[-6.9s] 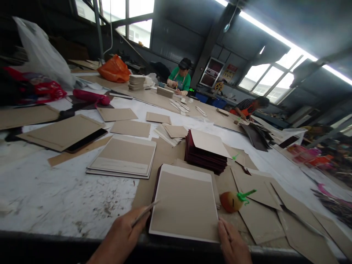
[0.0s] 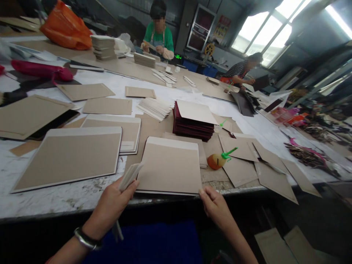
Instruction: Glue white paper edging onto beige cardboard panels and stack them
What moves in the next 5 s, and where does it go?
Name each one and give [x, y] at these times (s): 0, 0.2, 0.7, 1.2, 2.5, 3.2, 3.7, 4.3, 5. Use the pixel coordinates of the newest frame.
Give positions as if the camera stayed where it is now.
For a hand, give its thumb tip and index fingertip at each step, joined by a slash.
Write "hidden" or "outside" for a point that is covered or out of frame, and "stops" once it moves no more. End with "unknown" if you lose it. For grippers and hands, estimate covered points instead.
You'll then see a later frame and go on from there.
bundle of white paper strips: [130, 177] [130, 177] [133, 179] [130, 181] [127, 180] [127, 181] [126, 182] [129, 183] [140, 203]
left hand: [140, 181]/[133, 191] [142, 182]/[137, 185] [142, 181]/[138, 184] [140, 181]/[140, 180] [139, 189]/[134, 188] [142, 189]/[134, 188] [141, 191]/[132, 190] [140, 188]/[135, 187] [131, 196]/[140, 189]

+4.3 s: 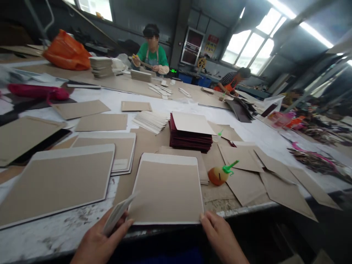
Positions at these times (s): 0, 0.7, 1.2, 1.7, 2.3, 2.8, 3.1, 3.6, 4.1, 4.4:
bundle of white paper strips: [118, 213] [129, 242] [133, 255] [134, 254] [134, 253] [135, 252] [139, 250] stops
left hand: [130, 219]/[126, 217] [118, 233]/[130, 221] [117, 243]/[137, 223] [112, 244]/[138, 222] [116, 244]/[138, 222] [114, 243]/[140, 222] [121, 240]/[140, 220] [112, 243]/[140, 222] [112, 248]/[142, 225] [116, 244]/[142, 224]
right hand: [201, 215]/[206, 229] [200, 215]/[208, 230] [201, 215]/[209, 231] [201, 215]/[208, 231] [201, 216]/[208, 231] [201, 215]/[207, 230] [200, 216]/[204, 230] [200, 216]/[203, 229] [202, 216]/[204, 229] [203, 207]/[207, 222]

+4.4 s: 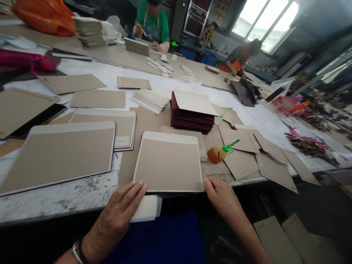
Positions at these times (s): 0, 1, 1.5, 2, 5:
bundle of white paper strips: [146, 208] [122, 188] [137, 182] [138, 178] [123, 182]
beige cardboard sheet: [169, 164] [169, 164] [169, 166] [174, 164] [117, 146]
white panel with maroon backing: [169, 161] [169, 161] [169, 163] [174, 161] [117, 143]
left hand: [125, 204]/[148, 189] [110, 190]/[119, 172] [128, 187]/[133, 171] [127, 186]/[133, 170] [127, 183]/[130, 175]
right hand: [203, 179]/[205, 190] [165, 139]/[164, 134] [200, 167]/[197, 171] [201, 162]/[202, 160] [185, 107]/[188, 111]

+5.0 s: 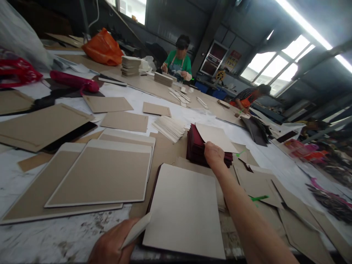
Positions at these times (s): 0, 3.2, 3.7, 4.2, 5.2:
bundle of white paper strips: [136, 231] hidden hidden [107, 168] [103, 135]
beige cardboard sheet: [125, 121] [126, 122] [138, 115] [143, 124] hidden
right hand: [206, 144]/[208, 147] [138, 117]/[140, 115] [149, 106]/[151, 106] [161, 116]/[162, 119] unknown

